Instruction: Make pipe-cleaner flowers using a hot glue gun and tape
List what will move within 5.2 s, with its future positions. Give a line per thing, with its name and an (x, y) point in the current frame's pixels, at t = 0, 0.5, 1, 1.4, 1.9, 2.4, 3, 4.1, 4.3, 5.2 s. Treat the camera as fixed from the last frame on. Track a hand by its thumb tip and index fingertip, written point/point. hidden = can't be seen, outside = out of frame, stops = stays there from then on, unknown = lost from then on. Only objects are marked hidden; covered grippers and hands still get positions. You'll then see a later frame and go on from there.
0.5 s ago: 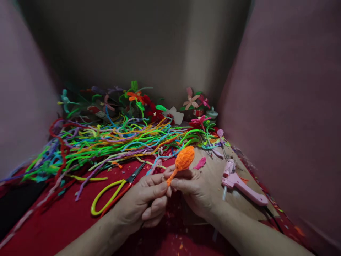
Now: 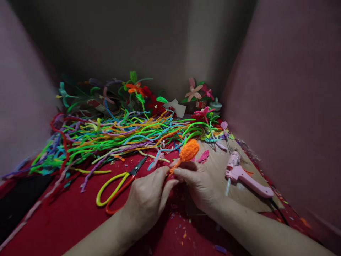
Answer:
left hand: (172, 182)/(174, 173) (169, 175)/(174, 177) (170, 172)/(168, 179) (171, 174)/(172, 183) (173, 174)/(174, 184) (170, 178)/(173, 171) (171, 173)/(170, 177) (173, 171)/(174, 182) (174, 172)/(173, 183) (173, 178)/(171, 173)
right hand: (174, 172)/(173, 168) (173, 172)/(171, 168) (173, 171)/(169, 168) (173, 175)/(170, 171) (174, 174)/(174, 171) (174, 172)/(173, 170) (172, 172)/(167, 168) (174, 173)/(174, 174) (173, 172)/(173, 176) (173, 172)/(173, 168)

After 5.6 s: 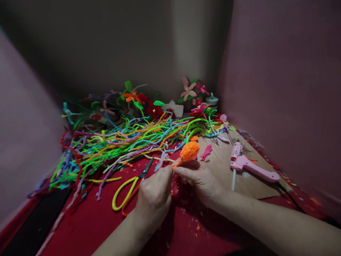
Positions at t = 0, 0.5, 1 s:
left hand: (171, 178)/(178, 174) (176, 169)/(175, 176) (177, 171)/(179, 182)

